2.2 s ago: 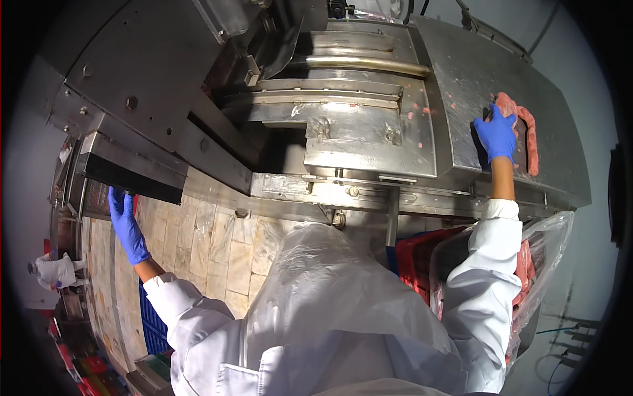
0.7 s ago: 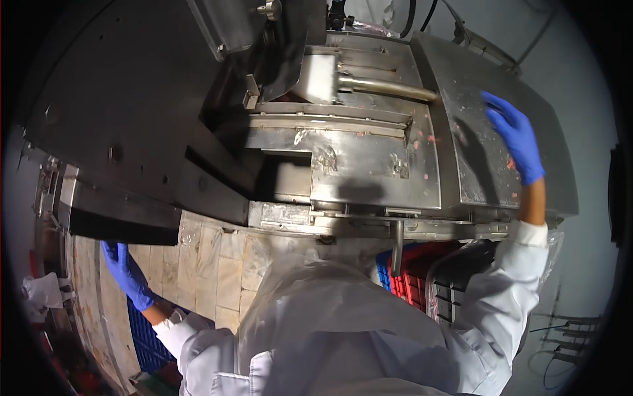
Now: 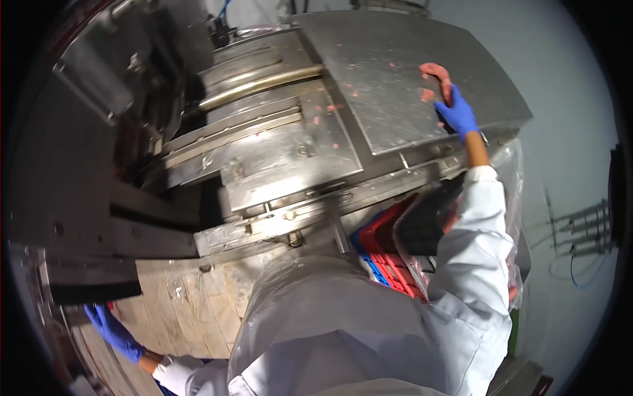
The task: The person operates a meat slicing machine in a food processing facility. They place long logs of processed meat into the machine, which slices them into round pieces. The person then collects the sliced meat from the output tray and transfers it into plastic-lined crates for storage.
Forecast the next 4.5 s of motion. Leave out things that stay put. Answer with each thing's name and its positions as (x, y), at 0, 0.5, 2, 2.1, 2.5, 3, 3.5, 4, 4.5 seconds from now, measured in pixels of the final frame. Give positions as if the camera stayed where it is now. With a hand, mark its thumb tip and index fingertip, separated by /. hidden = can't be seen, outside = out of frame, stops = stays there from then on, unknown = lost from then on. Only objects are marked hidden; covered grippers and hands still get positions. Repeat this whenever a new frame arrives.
hook-shaped pink meat log: (443, 79) (277, 49) hidden hidden hidden hidden hidden hidden hidden
clear plastic crate liner: (511, 193) (511, 193) (487, 229) (485, 229) (490, 236) (467, 244) (471, 237) stops
bunch of curved pink meat logs: hidden hidden (483, 205) (483, 205) (483, 205) (483, 205) (484, 205) (507, 156) (435, 66)
folded pink meat log: hidden hidden hidden hidden (509, 274) (509, 274) (508, 276) (522, 273) (530, 198)
left hand: (96, 306)/(87, 297) (104, 310)/(91, 299) (386, 228)/(387, 192) (443, 215)/(460, 186) (495, 186)/(506, 175) (492, 153)/(480, 163) (482, 215)/(496, 211) (508, 169)/(511, 159) (444, 77)/(449, 65)
right hand: (438, 103)/(452, 85) (294, 62)/(293, 49) (533, 261)/(545, 247) (523, 267)/(537, 253) (533, 271)/(534, 274) (514, 283)/(514, 284) (496, 267)/(510, 251) (531, 276)/(531, 262) (542, 208)/(537, 189)

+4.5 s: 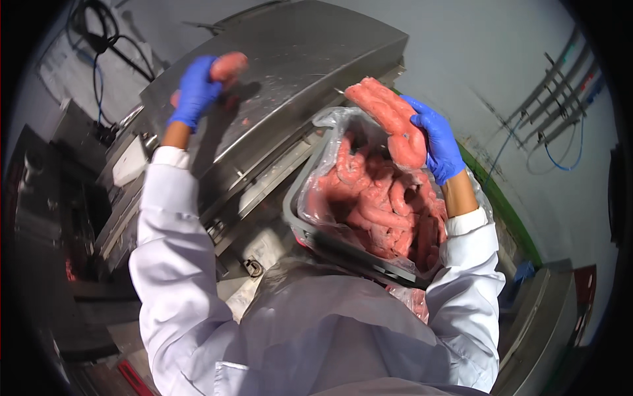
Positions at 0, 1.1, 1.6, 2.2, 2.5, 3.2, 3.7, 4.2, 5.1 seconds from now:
bunch of curved pink meat logs: (216, 74) (120, 190) hidden hidden hidden hidden hidden hidden hidden
folded pink meat log: (392, 119) (183, 114) (183, 114) (183, 114) (189, 111) (186, 120) (107, 160) (102, 205) hidden
left hand: (222, 78)/(221, 64) (114, 366)/(105, 364) (110, 376)/(104, 371) (101, 369)/(93, 367) (103, 366)/(93, 364) (106, 371)/(98, 368) (106, 370)/(97, 366) (114, 377)/(108, 374) (101, 370)/(95, 366)
right hand: (415, 119)/(400, 102) (108, 186)/(108, 187) (154, 110)/(154, 95) (226, 115)/(212, 80) (229, 110)/(209, 78) (217, 120)/(214, 82) (129, 145)/(136, 138) (126, 210)/(109, 196) (290, 102)/(294, 84)

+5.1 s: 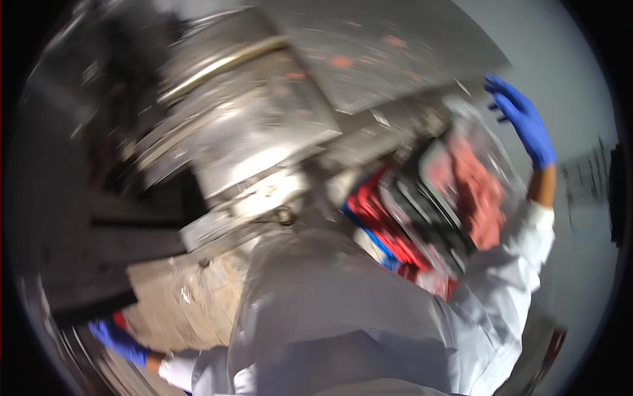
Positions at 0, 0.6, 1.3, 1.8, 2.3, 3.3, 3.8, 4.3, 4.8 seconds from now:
curled pink meat log: hidden (474, 181) (176, 82) hidden hidden hidden hidden hidden hidden
U-shaped pink meat log: hidden hidden hidden hidden (493, 196) outside (176, 93) hidden hidden
left hand: (101, 322)/(92, 315) (96, 322)/(88, 310) (112, 323)/(97, 315) (112, 326)/(99, 318) (97, 314)/(87, 303) (110, 326)/(98, 316) (121, 333)/(109, 324) (114, 330)/(105, 321) (98, 310)/(91, 297)
right hand: (494, 95)/(485, 77) (471, 192)/(480, 184) (169, 68)/(171, 73) (230, 11)/(218, 14) (500, 176)/(511, 172) outside (180, 81)/(176, 86) outside (483, 183)/(493, 170)

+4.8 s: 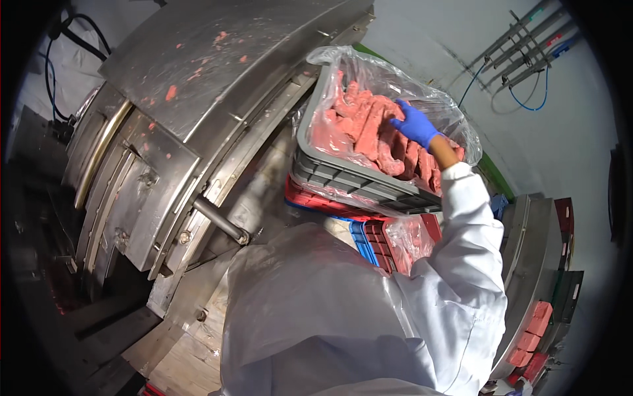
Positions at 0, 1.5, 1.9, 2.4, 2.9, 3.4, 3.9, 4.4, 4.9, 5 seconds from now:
straight pink meat log: (396, 124) (81, 167) hidden hidden hidden hidden hidden hidden hidden hidden
bent pink meat log: hidden hidden hidden hidden (347, 100) (349, 76) (75, 174) hidden hidden hidden
left hand: outside/(118, 394) outside outside outside outside outside outside outside (128, 391)/(119, 394) (126, 388)/(119, 393)
right hand: (392, 116)/(398, 98) (90, 164)/(88, 153) (70, 193)/(65, 185) (363, 87)/(361, 71) (348, 90)/(349, 80) (365, 86)/(353, 83) (74, 161)/(74, 170) (66, 192)/(62, 179) (172, 294)/(164, 284) (184, 315)/(176, 303)

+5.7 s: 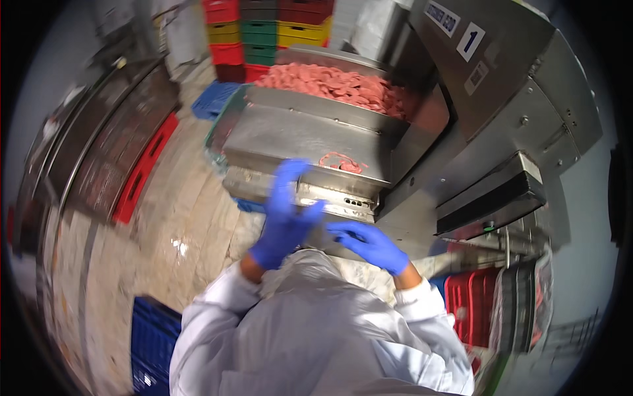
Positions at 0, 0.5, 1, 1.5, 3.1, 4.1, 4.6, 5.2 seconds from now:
pile of round meat slices: (334, 86) (334, 86) (318, 90) (314, 84) hidden hidden hidden hidden
pile of round meat slices: hidden hidden hidden hidden (399, 91) (399, 117) (384, 118) (379, 128)
left hand: (320, 203)/(304, 169) (184, 144)/(185, 134) (226, 116)/(232, 113) (266, 89)/(265, 96) (372, 69)/(381, 52) (418, 120)/(420, 122) (416, 105)/(415, 104) (415, 107)/(416, 108)
right hand: (343, 239)/(332, 226) (397, 74)/(403, 81) (404, 95)/(408, 100) (389, 88)/(391, 92) (390, 170)/(393, 161) (369, 162)/(376, 159) stops

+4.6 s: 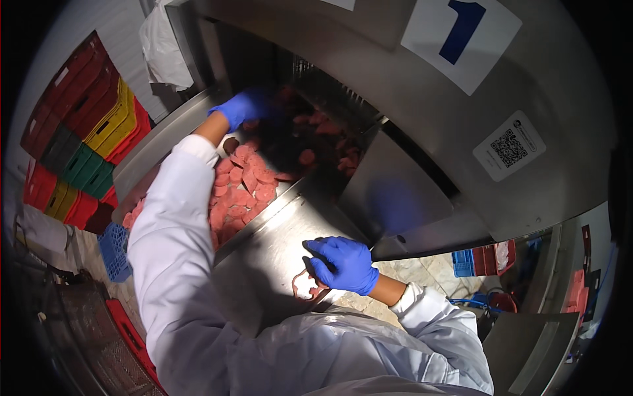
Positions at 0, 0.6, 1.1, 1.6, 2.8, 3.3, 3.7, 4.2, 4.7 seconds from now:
pile of round meat slices: (257, 168) (261, 171) (254, 181) (205, 171) (197, 198) (197, 198) (197, 198) (197, 198) (241, 190)
handful of meat slices: hidden hidden hidden hidden (308, 206) (249, 268) (199, 304) hidden hidden
left hand: (274, 116)/(271, 112) (272, 112)/(273, 108) (288, 142)/(287, 136) (348, 162)/(345, 157) (336, 196)/(341, 176) (255, 285)/(259, 272) (206, 320)/(207, 311) (147, 286)/(132, 266) (191, 165)/(193, 127)
right hand: (312, 261)/(310, 248) (314, 260)/(313, 246) (314, 258)/(312, 245) (318, 255)/(313, 243) (318, 251)/(314, 242) (320, 250)/(312, 243) (332, 237)/(325, 228) (327, 244)/(323, 223) (264, 144)/(288, 123)

